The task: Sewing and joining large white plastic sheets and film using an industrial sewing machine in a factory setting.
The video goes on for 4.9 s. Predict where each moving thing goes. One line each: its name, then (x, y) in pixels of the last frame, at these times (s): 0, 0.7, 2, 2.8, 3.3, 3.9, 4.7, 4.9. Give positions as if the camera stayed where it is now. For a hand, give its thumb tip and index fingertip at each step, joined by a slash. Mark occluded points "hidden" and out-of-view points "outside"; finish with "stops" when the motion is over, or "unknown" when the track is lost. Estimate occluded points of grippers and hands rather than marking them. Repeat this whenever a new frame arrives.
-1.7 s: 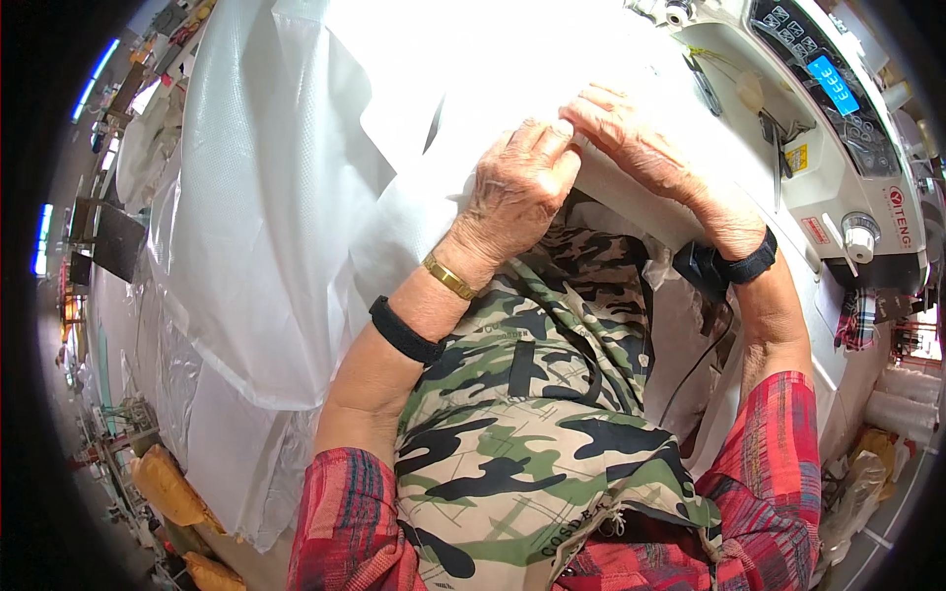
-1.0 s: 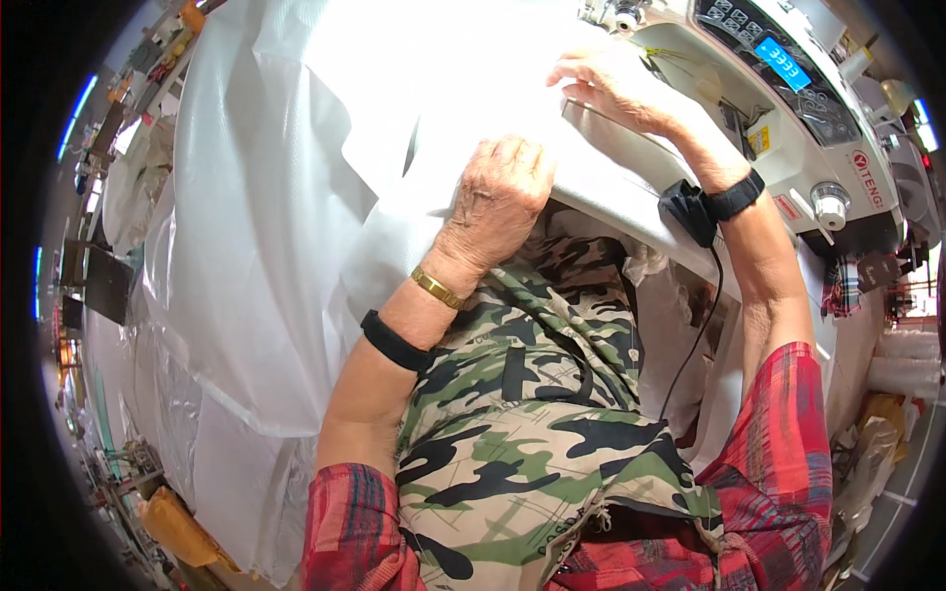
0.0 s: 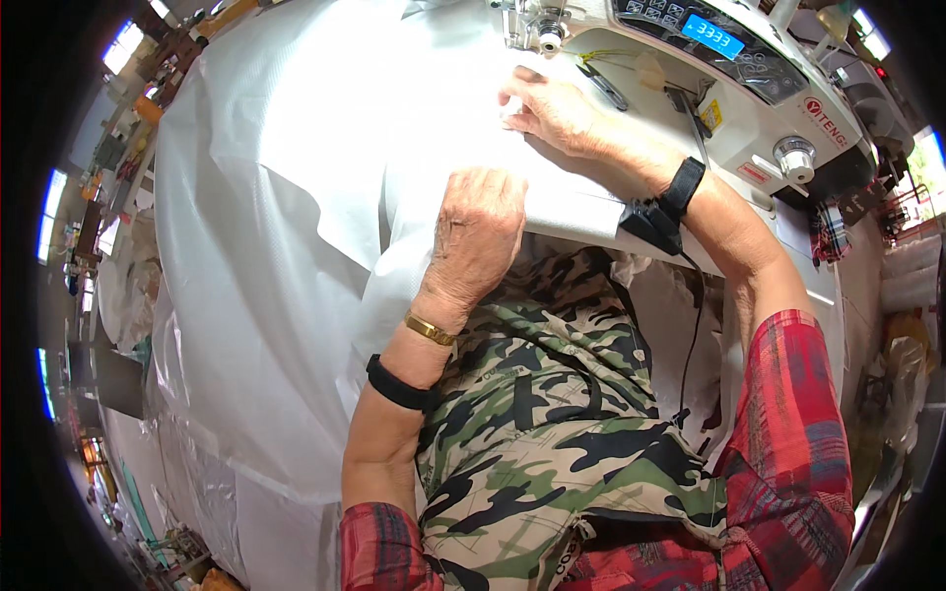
white woven plastic sack with film lining: (296, 222) (297, 212) (292, 188) (293, 175) (286, 188) (296, 185) (299, 189) (289, 197)
left hand: (512, 204)/(513, 195) (506, 198)/(512, 188) (493, 136)/(500, 127) (504, 132)/(502, 131) (508, 120)/(505, 120) (501, 119)/(500, 120) (503, 134)/(503, 133) (492, 113)/(491, 113)
right hand: (501, 131)/(502, 114) (519, 146)/(521, 121) (521, 122)/(509, 109) (516, 132)/(517, 111) (521, 129)/(524, 113) (541, 68)/(539, 61) (540, 70)/(541, 56) (539, 78)/(545, 60)

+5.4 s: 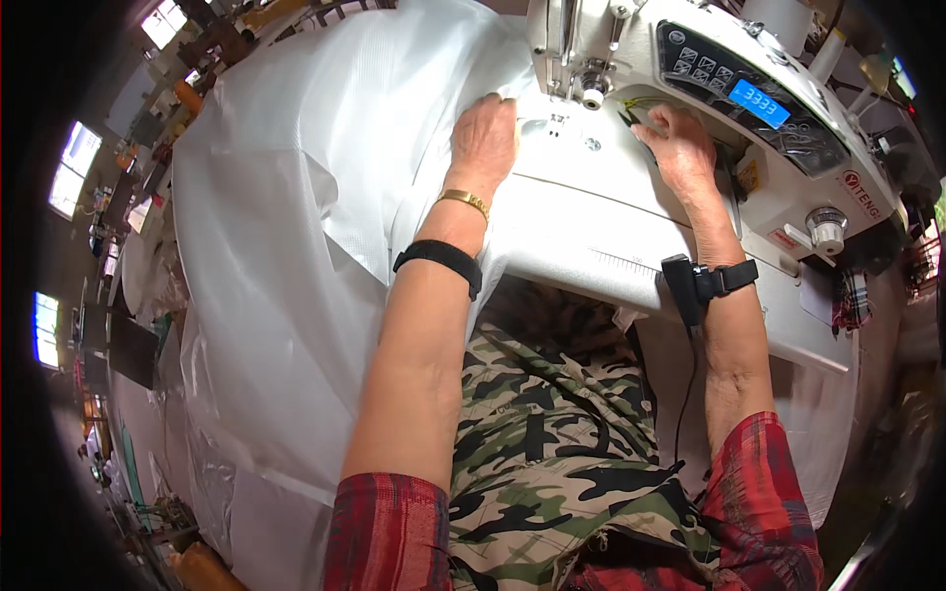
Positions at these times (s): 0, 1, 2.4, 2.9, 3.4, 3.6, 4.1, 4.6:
white woven plastic sack with film lining: (310, 207) (302, 218) (300, 229) (334, 294) (364, 276) (329, 323) (320, 288) (211, 482)
dark metal thread snips: (655, 124) (565, 156) (624, 152) hidden hidden hidden (632, 195) (632, 195)
left hand: (510, 118)/(507, 114) (482, 148)/(485, 138) (487, 145)/(487, 142) (449, 399)/(420, 362) (348, 488)/(348, 483) (358, 436)/(350, 420) (408, 359)/(386, 339) outside/(222, 580)
right hand: (636, 129)/(654, 115) (579, 149)/(588, 157) (623, 173)/(633, 141) (443, 146)/(453, 100) (460, 114)/(460, 69) (435, 124)/(444, 77) (455, 422)/(425, 405) (403, 263)/(395, 260)

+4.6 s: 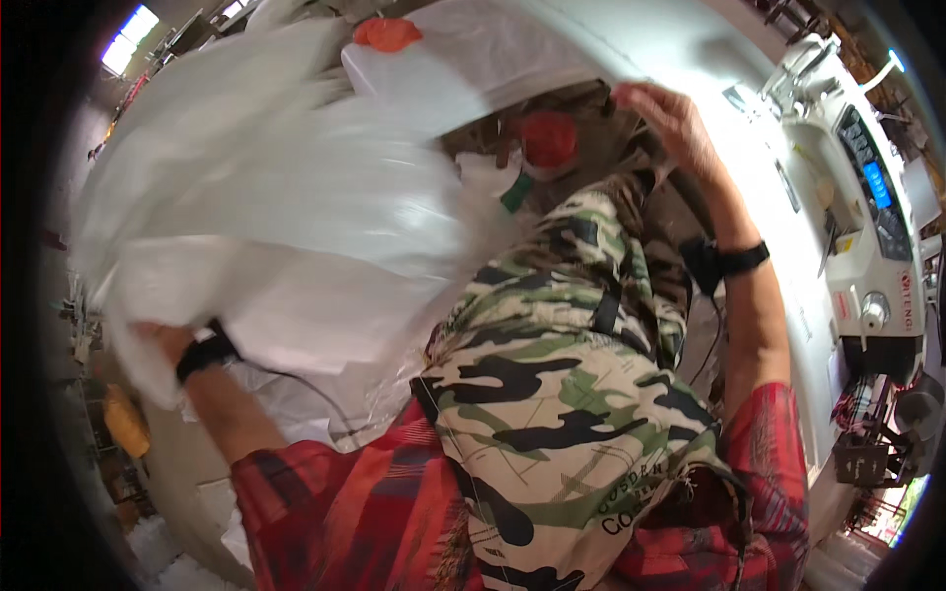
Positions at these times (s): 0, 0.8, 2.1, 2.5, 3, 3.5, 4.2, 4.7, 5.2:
white woven plastic sack: (466, 59) (466, 59) (485, 94) (480, 93) (479, 113) (481, 151) (500, 204) (506, 193) (542, 212)
left hand: (182, 287)/(187, 269) (385, 170)/(383, 173) (492, 115)/(487, 111) (464, 97)/(462, 100) (507, 153)/(510, 153) (426, 120)/(425, 120) (537, 246)/(563, 220) (606, 299)/(639, 284) (411, 364)/(603, 463)
right hand: (629, 93)/(616, 94) (661, 84)/(659, 78) (656, 97)/(657, 82) (651, 93)/(648, 78) (629, 132)/(625, 86) (595, 175)/(594, 144) (661, 245)/(662, 240) (628, 235)/(662, 209) (693, 251)/(684, 251)

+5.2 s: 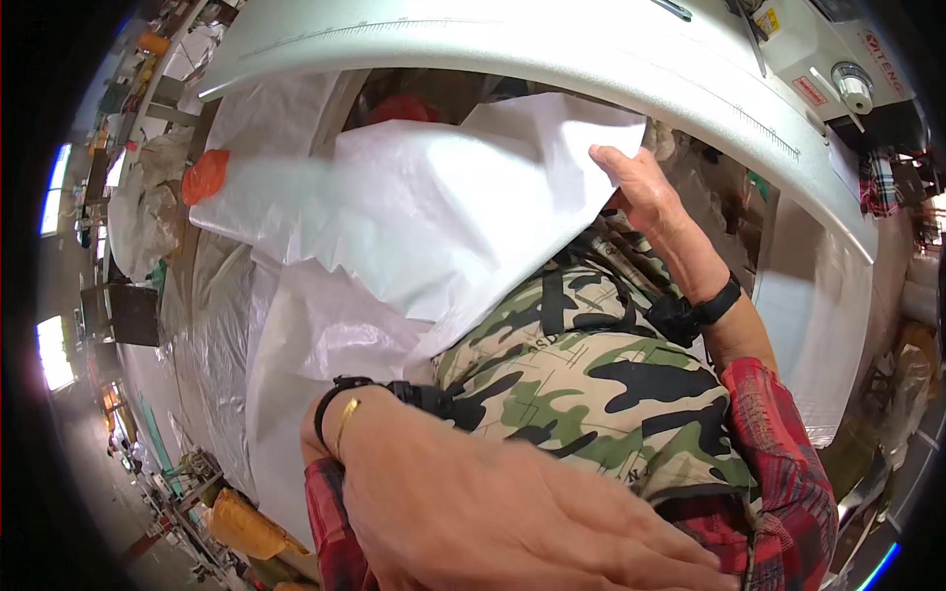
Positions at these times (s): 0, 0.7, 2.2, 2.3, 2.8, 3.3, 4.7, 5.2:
white woven plastic sack: (429, 214) (406, 210) (395, 222) (394, 223) (380, 232) (362, 244) hidden (222, 272)
left hand: outside (579, 225)/(559, 217) (525, 217)/(534, 191) (532, 216)/(535, 193) (514, 204)/(510, 194) (497, 223)/(497, 211) unknown
right hand: (593, 150)/(583, 153) (577, 142)/(572, 144) (555, 157)/(547, 159) (556, 157)/(542, 159) (555, 158)/(548, 163) (535, 189)/(537, 186) (587, 241)/(599, 132) (612, 244)/(627, 244)

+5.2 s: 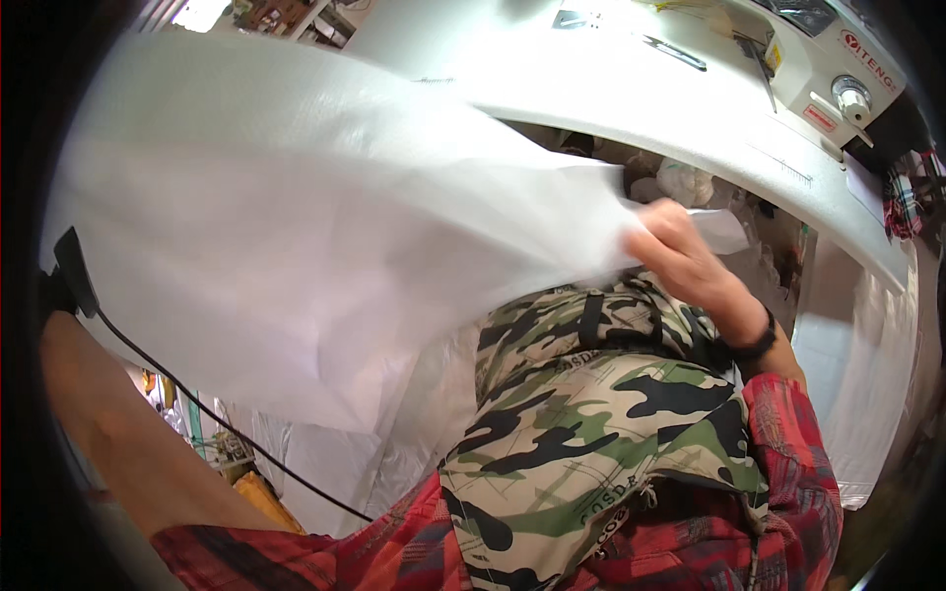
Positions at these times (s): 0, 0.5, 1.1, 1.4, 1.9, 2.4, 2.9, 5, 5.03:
white woven plastic sack: (340, 222) (512, 136) (560, 192) (554, 183) (539, 210) (532, 207) (562, 197) (535, 139) (535, 139)
clear plastic film liner: hidden hidden hidden (771, 325) (771, 325) (767, 328) (856, 273) (561, 176) (559, 180)
right hand: (625, 243)/(645, 251) (725, 256)/(712, 287) (732, 281)/(730, 303) (687, 293)/(684, 305) (727, 345)/(737, 331) (724, 355)/(729, 348) (823, 311)/(813, 319) (711, 376)/(718, 311) (714, 381)/(716, 322)

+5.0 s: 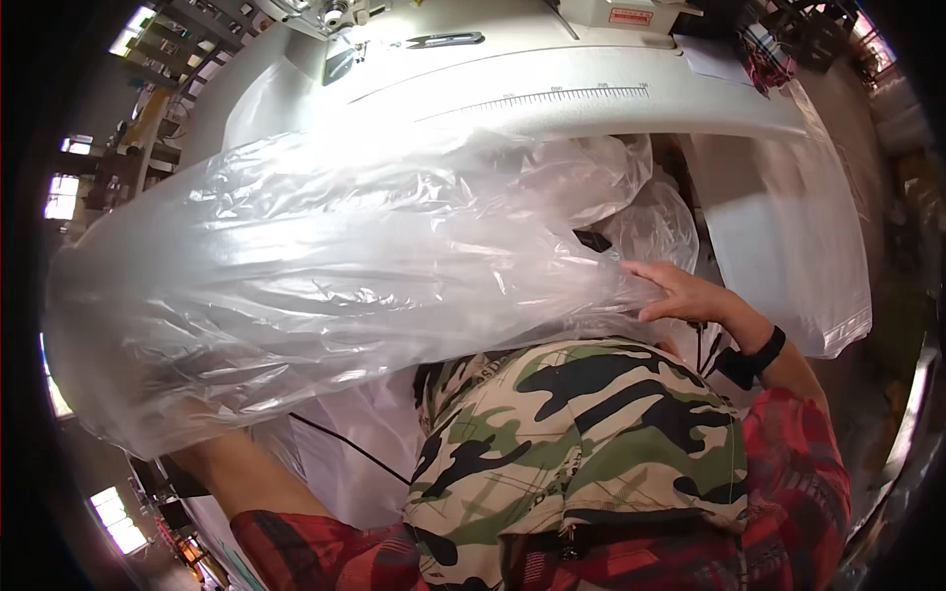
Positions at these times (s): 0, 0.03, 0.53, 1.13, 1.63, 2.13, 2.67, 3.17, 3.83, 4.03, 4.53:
clear plastic film liner: (370, 259) (374, 260) (486, 255) (375, 148) (431, 264) (436, 264) (507, 251) (375, 274) (367, 290) (388, 264) (301, 243)
left hand: (153, 277)/(161, 275) (149, 289)/(157, 287) (101, 262)/(102, 242) (144, 146)/(138, 97) (144, 479)/(144, 491) (333, 356)/(289, 251) (455, 267)/(471, 209) (188, 517)/(185, 524) (467, 278)/(440, 227) (315, 275)/(318, 262) (98, 335)/(107, 287)
right hand: (640, 328)/(616, 260) (645, 332)/(620, 270) (685, 194)/(655, 181) (390, 44)/(382, 11) (634, 197)/(625, 174) (622, 210)/(626, 204) (614, 369)/(605, 350) (584, 216)/(571, 184) (601, 220)/(603, 208) (554, 144)/(548, 116) (426, 165)/(395, 29)

